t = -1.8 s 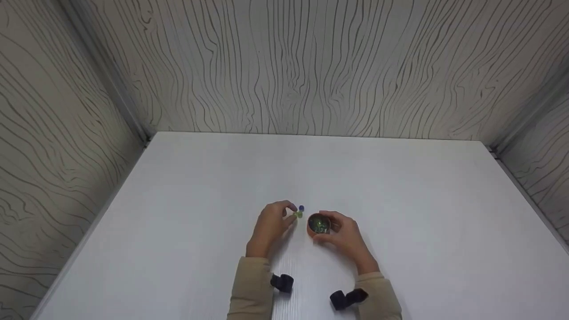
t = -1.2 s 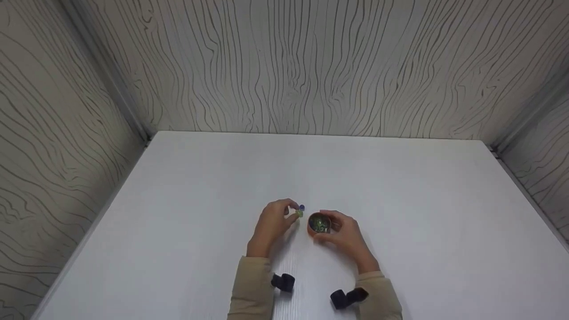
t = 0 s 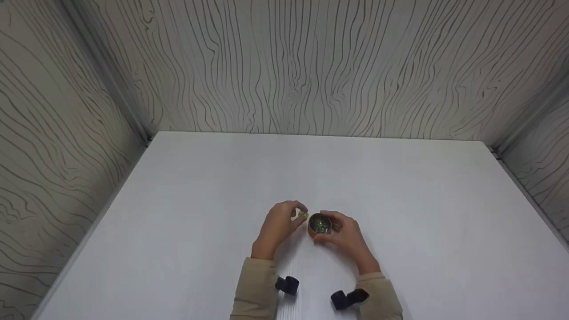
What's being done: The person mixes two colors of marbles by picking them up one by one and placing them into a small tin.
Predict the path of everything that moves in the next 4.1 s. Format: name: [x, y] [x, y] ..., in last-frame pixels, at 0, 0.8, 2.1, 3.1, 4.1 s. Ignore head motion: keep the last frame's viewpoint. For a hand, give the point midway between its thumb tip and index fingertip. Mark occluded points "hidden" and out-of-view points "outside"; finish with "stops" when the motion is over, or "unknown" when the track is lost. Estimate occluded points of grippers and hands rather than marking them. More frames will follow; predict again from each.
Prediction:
green glass marble: [306, 215] [310, 218] [316, 222] hidden hidden

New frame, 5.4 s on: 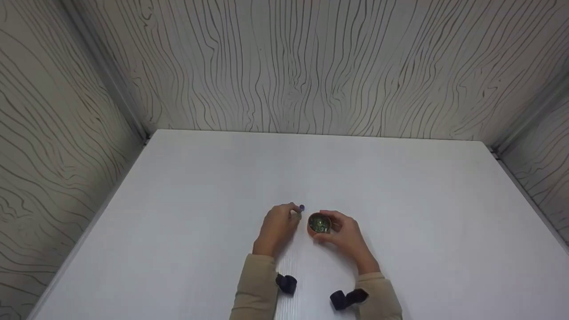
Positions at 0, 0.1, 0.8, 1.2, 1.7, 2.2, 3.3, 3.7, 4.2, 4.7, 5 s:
green glass marble: [300, 214] [300, 214] [300, 214] [299, 214] [300, 215] [302, 215] [308, 217] [312, 218] [317, 222] stops
left hand: [307, 221] [307, 221] [306, 223] [306, 223] [307, 223] [310, 222] [316, 225] [319, 226] [323, 230] stops

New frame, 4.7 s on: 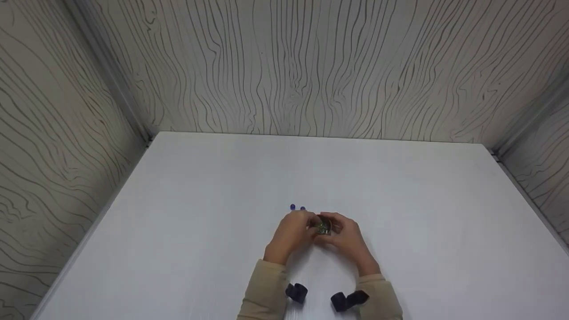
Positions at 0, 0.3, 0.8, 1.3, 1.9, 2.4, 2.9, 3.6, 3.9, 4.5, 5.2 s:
left hand: [325, 235] [325, 234] [323, 230] [315, 224] [305, 219] [302, 219] [300, 213] [301, 214] [301, 215] stops

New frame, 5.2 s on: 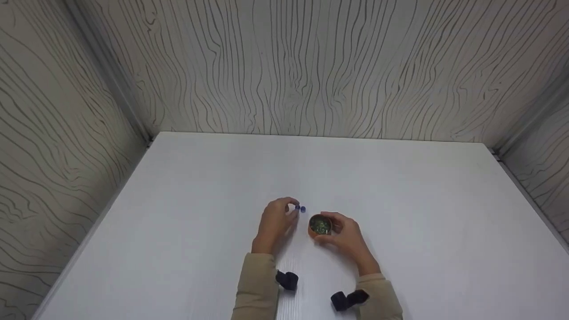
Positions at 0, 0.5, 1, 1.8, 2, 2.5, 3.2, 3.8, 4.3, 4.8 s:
blue glass marble: [297, 207] [303, 209] [309, 213] [314, 216] stops
left hand: [305, 216] [311, 218] [317, 221] [321, 224] [322, 225] [323, 225] [321, 223] [315, 222] [311, 215] [311, 215]

